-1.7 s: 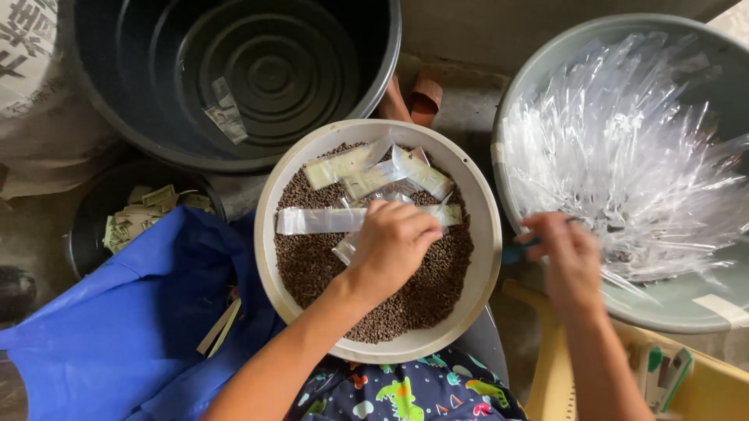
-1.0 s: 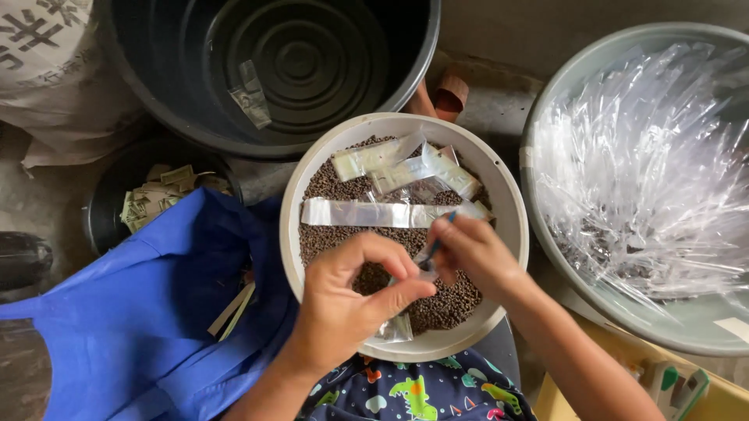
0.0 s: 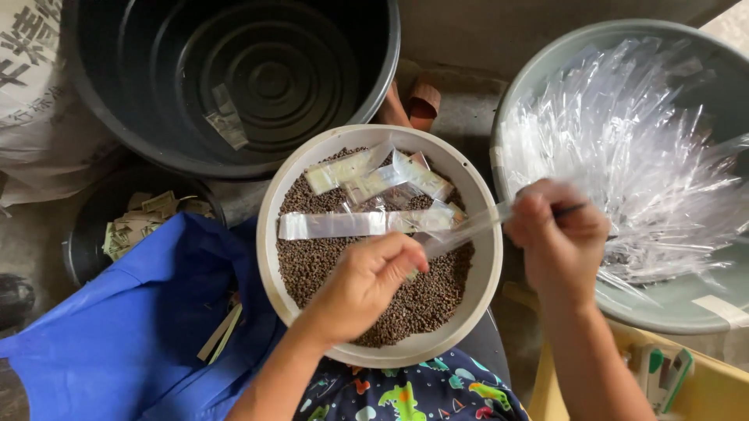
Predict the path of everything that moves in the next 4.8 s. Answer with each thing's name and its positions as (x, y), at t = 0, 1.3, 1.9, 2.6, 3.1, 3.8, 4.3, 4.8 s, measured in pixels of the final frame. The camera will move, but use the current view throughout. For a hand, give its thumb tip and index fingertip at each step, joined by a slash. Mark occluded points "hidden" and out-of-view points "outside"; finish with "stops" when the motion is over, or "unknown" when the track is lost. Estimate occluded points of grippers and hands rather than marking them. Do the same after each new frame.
small blue scoop: (566, 210) hidden hidden (570, 204) (485, 248) (435, 247) (400, 245) (458, 226)
narrow clear plastic bag: (462, 233) (416, 259) (585, 202) hidden hidden hidden hidden hidden
narrow clear plastic bag: hidden hidden hidden (347, 238) (342, 235) (340, 261) (337, 297) (386, 283)
left hand: (420, 257)/(425, 273) (430, 273)/(425, 265) (416, 251)/(402, 239) (410, 236)/(408, 252) (428, 229)/(430, 227) (417, 232)/(423, 235) (364, 294)/(326, 280) (391, 271)/(374, 243)
right hand: (531, 203)/(532, 207) (431, 257)/(421, 237) (572, 213)/(578, 213) (553, 192)/(556, 180) (494, 221)/(473, 228) (401, 254)/(396, 256) (400, 223)/(397, 247) (446, 234)/(430, 245)

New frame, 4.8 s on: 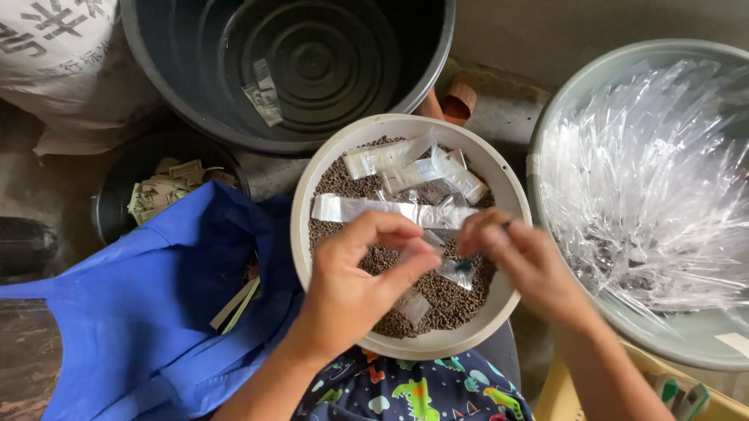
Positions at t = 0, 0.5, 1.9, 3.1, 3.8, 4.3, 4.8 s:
small blue scoop: (497, 229) (567, 233) (471, 308) (443, 237) (536, 221) (641, 203) (577, 264)
narrow clear plastic bag: (431, 278) (470, 243) (400, 236) hidden hidden hidden hidden
narrow clear plastic bag: hidden hidden hidden (423, 271) (486, 251) (510, 244) (521, 273)
left hand: (435, 268)/(423, 237) (432, 239)/(426, 250) (356, 177)/(353, 173) (441, 294)/(373, 249) (474, 246)/(463, 215) (453, 269)/(455, 282) (506, 310)/(508, 318)
right hand: (485, 236)/(465, 246) (540, 221)/(536, 241) (446, 301)/(447, 301) (435, 249)/(435, 257) (453, 263)/(448, 246) (611, 189)/(597, 198) (537, 252)/(546, 252)

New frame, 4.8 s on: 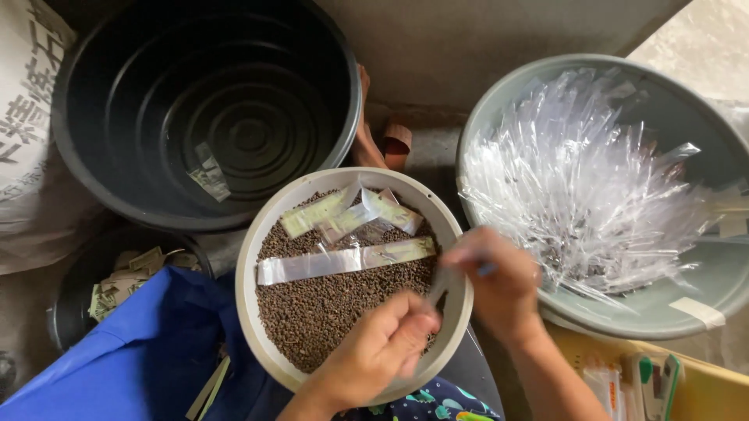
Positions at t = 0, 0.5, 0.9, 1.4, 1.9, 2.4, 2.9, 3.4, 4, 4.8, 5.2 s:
small blue scoop: (485, 269) (421, 311) (400, 295) (418, 290) (449, 278) (477, 266) (401, 261) (377, 251) (402, 273) (487, 219) (440, 253)
narrow clear plastic bag: (438, 288) (386, 312) (369, 290) (390, 302) (480, 205) hidden hidden hidden hidden hidden hidden
narrow clear plastic bag: hidden hidden hidden hidden hidden (329, 259) (346, 256) (289, 300) (354, 288) (406, 252) (383, 308)
left hand: (428, 326)/(434, 332) (370, 291)/(387, 268) (370, 284)/(367, 270) (384, 299)/(383, 296) (395, 212)/(407, 210) (407, 245)/(404, 242) (371, 253)/(364, 240) (303, 347)/(261, 331) (394, 325)/(374, 306) (369, 282)/(380, 294) (358, 280)/(367, 255)
right hand: (453, 264)/(455, 264) (401, 317)/(399, 313) (375, 306)/(370, 304) (391, 290)/(384, 271) (523, 246)/(521, 246) (492, 232)/(470, 245) (402, 249)/(400, 241) (368, 264)/(369, 267) (399, 261)/(395, 276) (461, 214)/(460, 222) (384, 317)/(386, 312)

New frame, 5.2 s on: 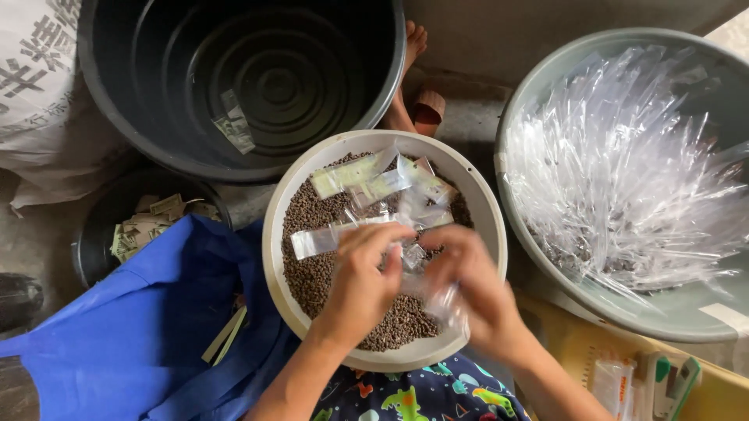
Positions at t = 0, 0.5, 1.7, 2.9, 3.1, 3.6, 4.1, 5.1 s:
small blue scoop: (492, 236) (433, 266) hidden hidden hidden (467, 236) (470, 232) (426, 243)
narrow clear plastic bag: (427, 287) (402, 263) hidden hidden hidden hidden hidden hidden
narrow clear plastic bag: hidden hidden (350, 234) (367, 240) (374, 242) (338, 290) (402, 310) (392, 242)
left hand: (399, 255)/(413, 231) (411, 255)/(408, 240) (411, 233)/(411, 243) (429, 249)/(432, 238) (386, 288)/(353, 266) (434, 308)/(415, 297) (426, 260)/(415, 240) (414, 231)/(422, 223)
right hand: (429, 296)/(433, 291) (396, 282)/(404, 272) (607, 216)/(585, 215) (414, 251)/(404, 250) (421, 233)/(419, 235) (485, 200)/(469, 220) (482, 217)/(462, 224) (409, 248)/(402, 249)

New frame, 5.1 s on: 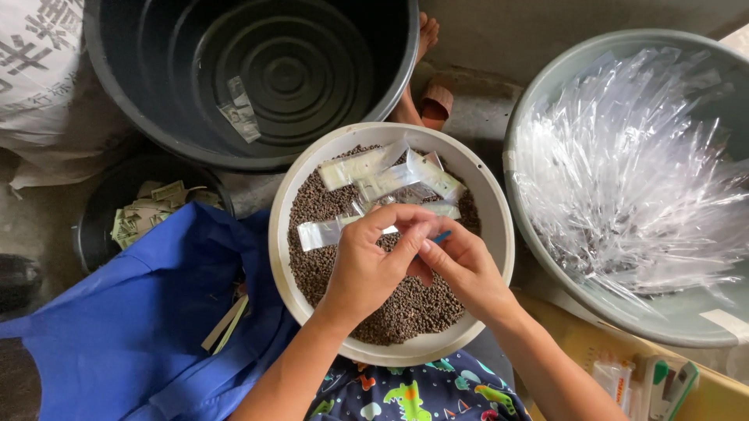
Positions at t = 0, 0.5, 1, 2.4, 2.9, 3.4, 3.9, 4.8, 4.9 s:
small blue scoop: (438, 239) (418, 241) (429, 214) hidden (430, 318) (435, 260) (451, 261) hidden hidden
narrow clear plastic bag: (404, 236) (399, 224) (387, 244) (454, 243) (405, 294) (406, 259) (411, 264) (608, 210) hidden
left hand: (428, 226)/(437, 218) (410, 235)/(399, 206) (398, 294)/(363, 269) (442, 278)/(450, 284) (411, 255)/(409, 225) (408, 252)/(410, 240) (430, 292)/(421, 267) (355, 140)/(348, 130) (350, 136)/(339, 126)
right hand: (421, 243)/(412, 244) (429, 231)/(422, 231) (420, 224)/(418, 225) (485, 228)/(483, 224) (422, 324)/(407, 314) (417, 266)/(409, 268) (426, 261)/(426, 252) (602, 224)/(609, 227) (587, 228)/(597, 217)

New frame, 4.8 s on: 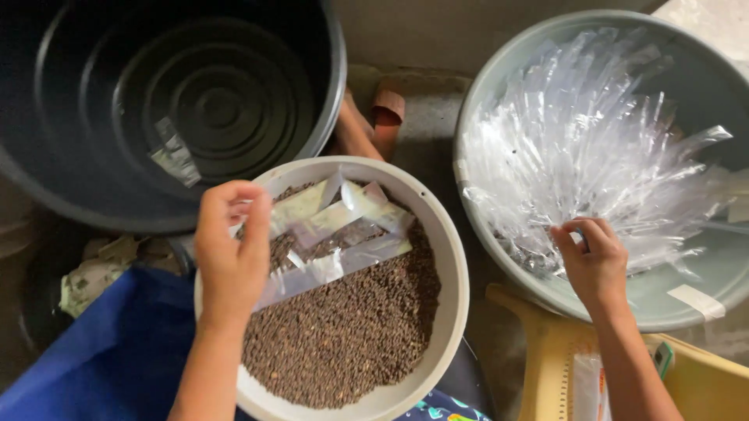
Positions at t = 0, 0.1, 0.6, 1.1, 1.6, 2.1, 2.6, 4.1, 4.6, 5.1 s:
small blue scoop: hidden hidden hidden hidden (497, 227) (474, 253) (458, 272) hidden (468, 262) hidden
narrow clear plastic bag: hidden hidden hidden hidden hidden (320, 274) (318, 275) outside (381, 292) (362, 295)
left hand: (265, 204)/(257, 193) (265, 195)/(251, 186) (282, 204)/(264, 186) (295, 212)/(280, 188) (404, 253)/(406, 246) (386, 245)/(394, 244) (396, 249)/(393, 249) (299, 360)/(248, 352) (344, 318)/(354, 325) (349, 311)/(347, 312)
right hand: (557, 232)/(565, 234) (546, 233)/(555, 220) (480, 199)/(493, 179) (489, 209)/(504, 177) (468, 226)/(474, 206) (476, 229)/(442, 228) (476, 240)/(437, 244) (366, 310)/(353, 304) (440, 256)/(437, 272) (381, 281)/(361, 256)

